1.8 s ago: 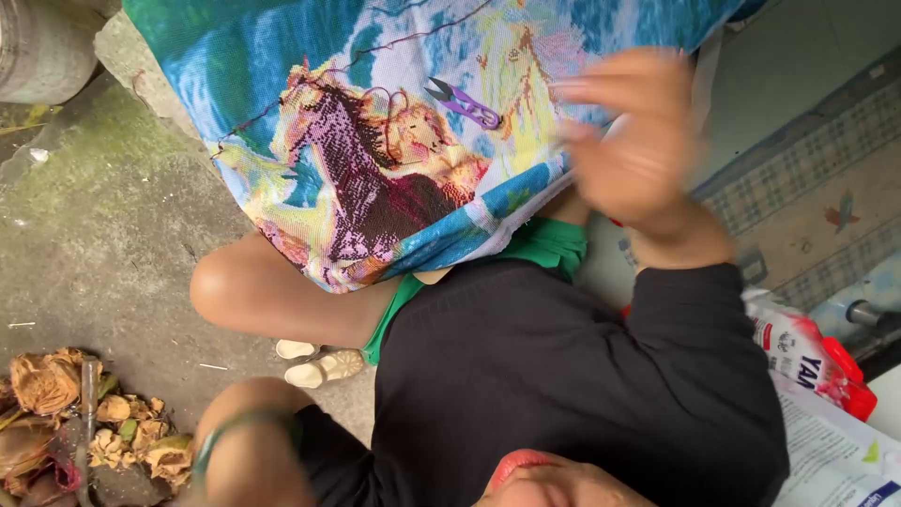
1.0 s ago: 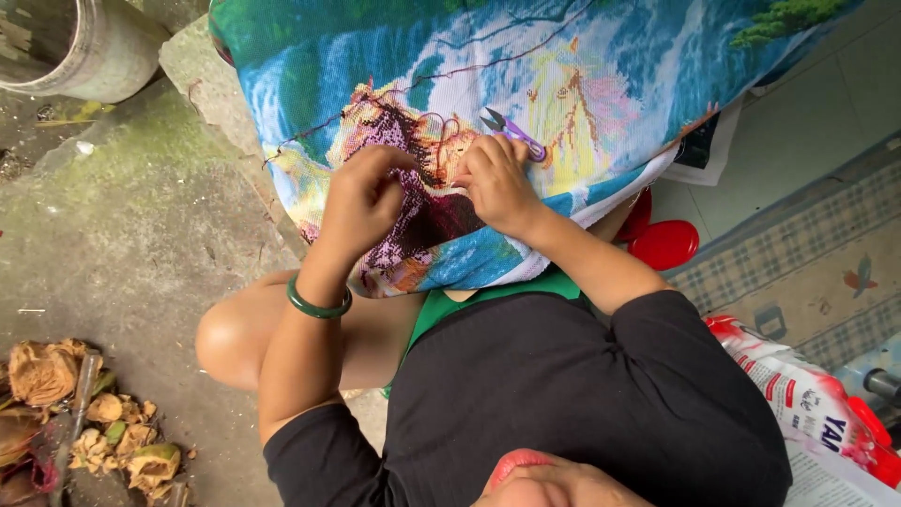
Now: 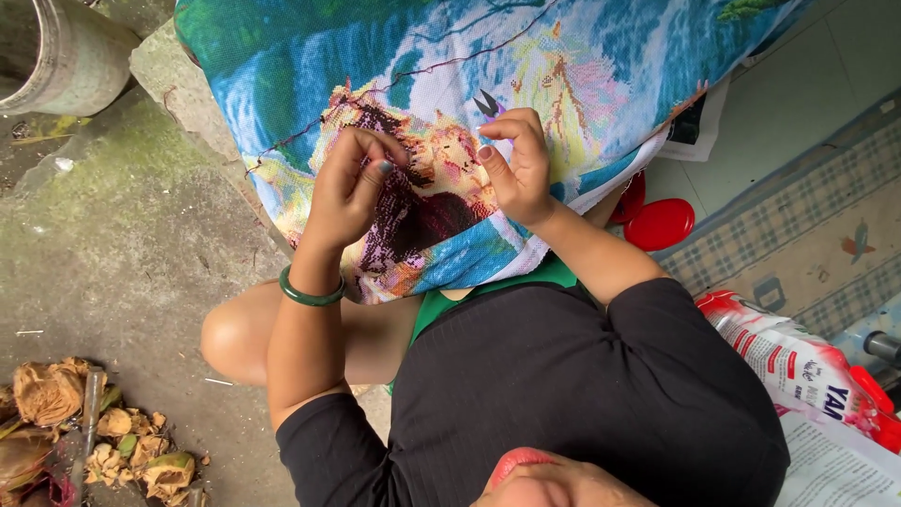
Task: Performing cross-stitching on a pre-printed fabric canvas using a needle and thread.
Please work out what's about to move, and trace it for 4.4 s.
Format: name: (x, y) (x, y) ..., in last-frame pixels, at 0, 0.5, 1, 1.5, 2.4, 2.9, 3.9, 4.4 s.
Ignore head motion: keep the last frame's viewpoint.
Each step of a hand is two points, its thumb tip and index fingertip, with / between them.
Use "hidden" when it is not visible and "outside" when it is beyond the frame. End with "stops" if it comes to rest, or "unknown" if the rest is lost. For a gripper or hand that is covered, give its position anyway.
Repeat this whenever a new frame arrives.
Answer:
horse-print cross-stitch canvas: (443, 110) (443, 110) (443, 110) (443, 110) (435, 89) (440, 98) (432, 82) (430, 90)
purple thread snips: (496, 113) (496, 113) (496, 113) (496, 113) (496, 113) (496, 113) (486, 83) (490, 106)
needle with dark red thread: (439, 152) (413, 144) (674, 190) (596, 147) hidden hidden hidden hidden
left hand: (391, 160)/(386, 168) (415, 155)/(395, 127) (402, 210)/(410, 205) (264, 285)/(270, 280) (378, 279)/(363, 245) (376, 305)/(371, 282) (357, 292)/(353, 288) (301, 301)/(310, 285)
right hand: (484, 142)/(476, 135) (432, 150)/(413, 133) (842, 166)/(865, 182) (657, 159)/(614, 167) (495, 255)/(491, 235) (499, 250)/(495, 248) (482, 203)/(441, 131) (511, 115)/(515, 81)

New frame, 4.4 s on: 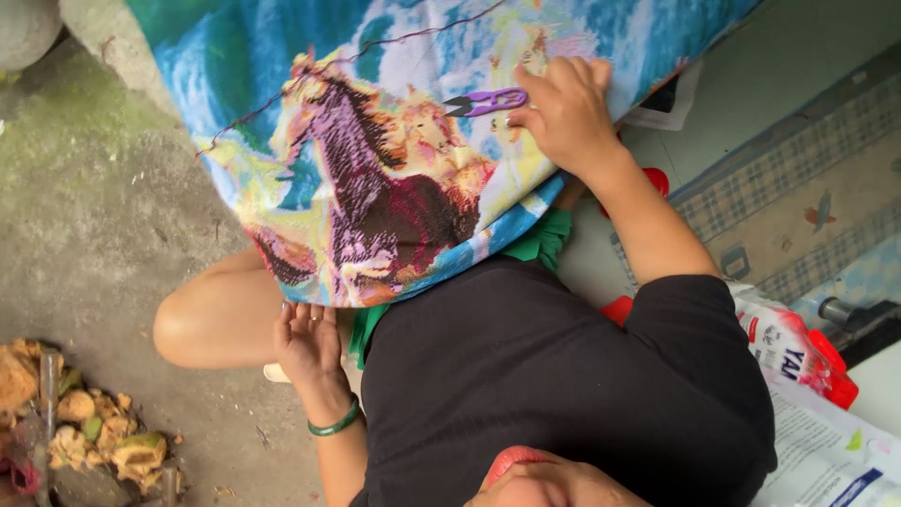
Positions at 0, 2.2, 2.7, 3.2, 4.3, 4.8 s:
horse-print cross-stitch canvas: (422, 87) (415, 113) (415, 113) (421, 111) (425, 112) (429, 109)
purple thread snips: (487, 103) hidden (624, 201) stops
needle with dark red thread: hidden (455, 39) (583, 80) (778, 143) (431, 278) (426, 255)
left hand: (287, 310)/(295, 291) (311, 366)/(332, 357) (310, 364)/(325, 353) (387, 335)/(378, 325) (391, 216)/(387, 236) (387, 217)/(394, 209)
right hand: (509, 113)/(514, 77) (459, 10)/(457, 19) unknown

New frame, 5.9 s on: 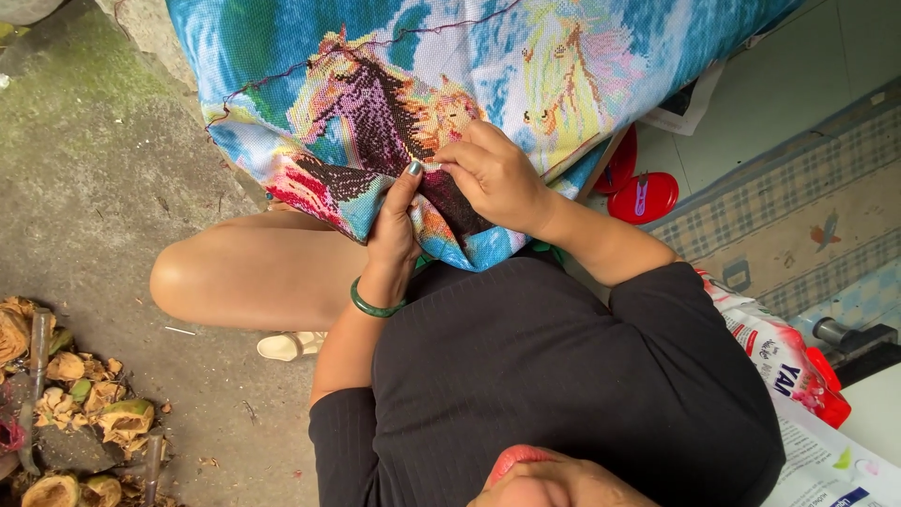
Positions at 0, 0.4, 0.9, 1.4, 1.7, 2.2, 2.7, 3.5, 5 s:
needle with dark red thread: (429, 162) (435, 170) (432, 186) (432, 179) (430, 180) (430, 178) (429, 177) (425, 174) (422, 174)
left hand: (411, 168)/(418, 166) (412, 178)/(416, 178) (414, 169)/(426, 169) (424, 165)/(447, 161) (425, 162)/(450, 158) (423, 162)/(449, 157) (419, 162)/(439, 168) (412, 163)/(436, 161) (401, 170)/(416, 162)
right hand: (446, 160)/(437, 161) (447, 173)/(441, 174) (443, 189)/(440, 181) (443, 181)/(442, 174) (441, 181)/(440, 174) (441, 179)/(440, 172) (439, 179)/(438, 172) (435, 176)/(435, 171) (432, 171)/(450, 148)

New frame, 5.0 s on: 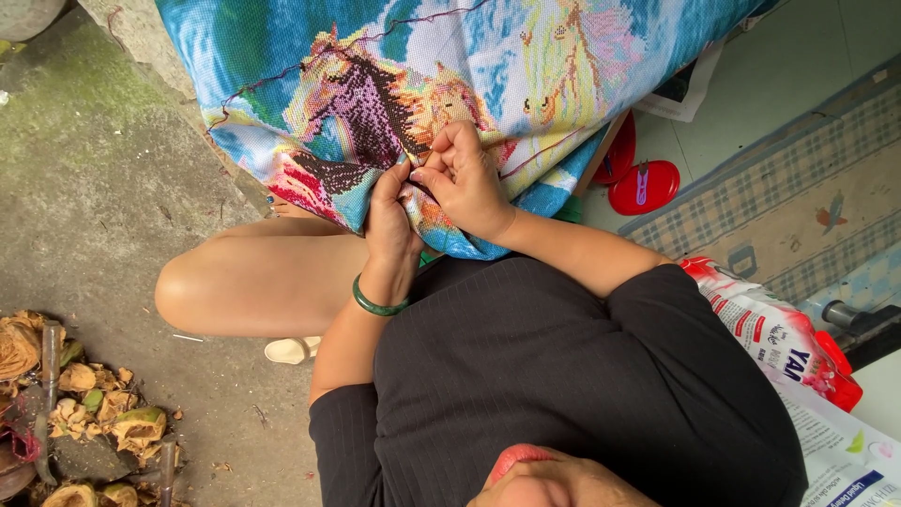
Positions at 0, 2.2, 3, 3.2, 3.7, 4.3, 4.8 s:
needle with dark red thread: (411, 172) hidden hidden (452, 45) (427, 144) (422, 167) (416, 166)
left hand: (391, 169)/(407, 160) (389, 169)/(410, 165) (386, 169)/(409, 166) (403, 176)/(411, 162) (406, 192)/(404, 187) (411, 188)/(406, 186) (413, 188)/(408, 186)

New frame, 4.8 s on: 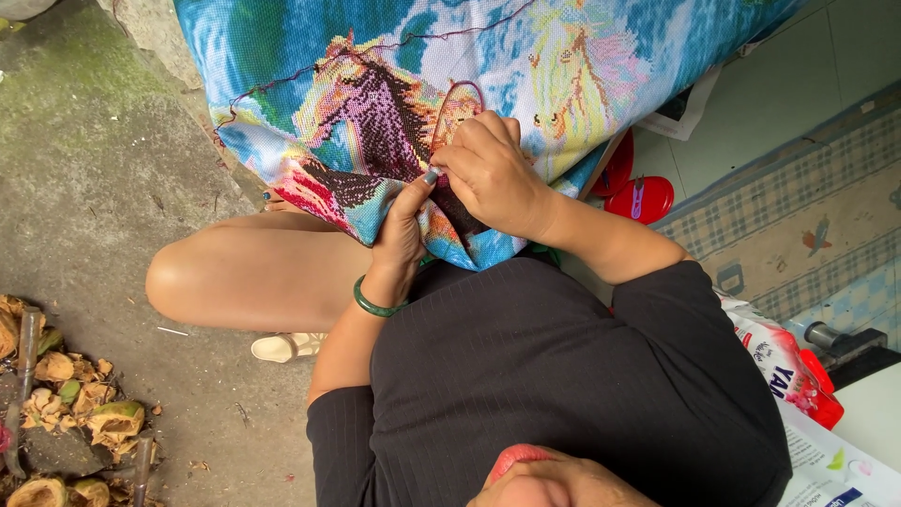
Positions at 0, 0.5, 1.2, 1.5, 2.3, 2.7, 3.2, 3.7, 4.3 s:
right hand: (441, 158)/(437, 164) (439, 154)/(437, 161) (423, 158)/(431, 166) (417, 158)/(430, 164) (424, 157)/(438, 161) (447, 163)/(457, 163) (448, 170)/(460, 172) (445, 166)/(453, 168) (442, 166)/(449, 165)

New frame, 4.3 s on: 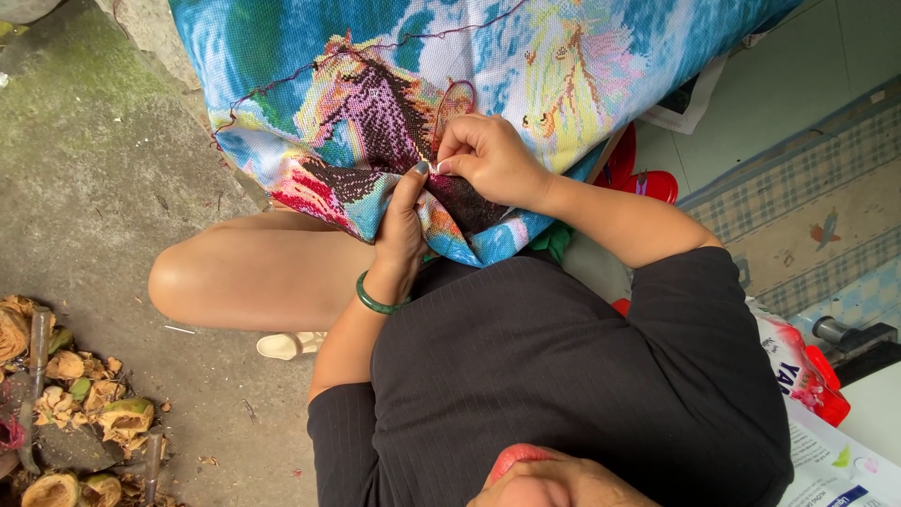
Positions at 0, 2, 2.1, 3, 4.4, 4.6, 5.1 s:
horse-print cross-stitch canvas: (456, 77) (467, 81) (470, 77) (477, 84) (478, 80) (478, 69) (494, 48)
needle with dark red thread: (432, 166) hidden hidden (514, 146) (518, 139) (522, 123) (567, 89)
left hand: (418, 177)/(416, 174) (439, 171)/(435, 168) (429, 172)/(431, 175) (401, 205)/(431, 188) (436, 189)/(396, 106) (452, 180)/(404, 102) (497, 172)/(434, 87)

